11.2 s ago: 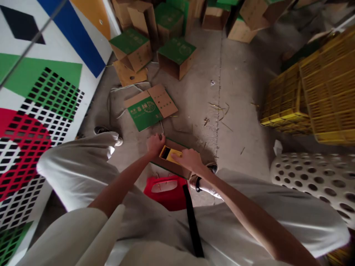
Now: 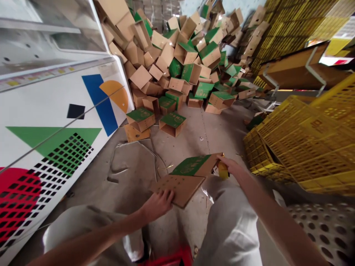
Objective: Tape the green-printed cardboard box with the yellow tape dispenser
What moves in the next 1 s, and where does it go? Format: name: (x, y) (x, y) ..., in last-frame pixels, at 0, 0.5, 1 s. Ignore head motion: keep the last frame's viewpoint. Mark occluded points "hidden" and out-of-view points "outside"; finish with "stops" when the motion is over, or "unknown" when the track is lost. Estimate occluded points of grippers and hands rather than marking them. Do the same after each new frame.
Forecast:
yellow tape dispenser: (222, 170) (206, 170) (192, 169)
flattened green-printed cardboard box: (187, 177) (181, 183) (174, 189)

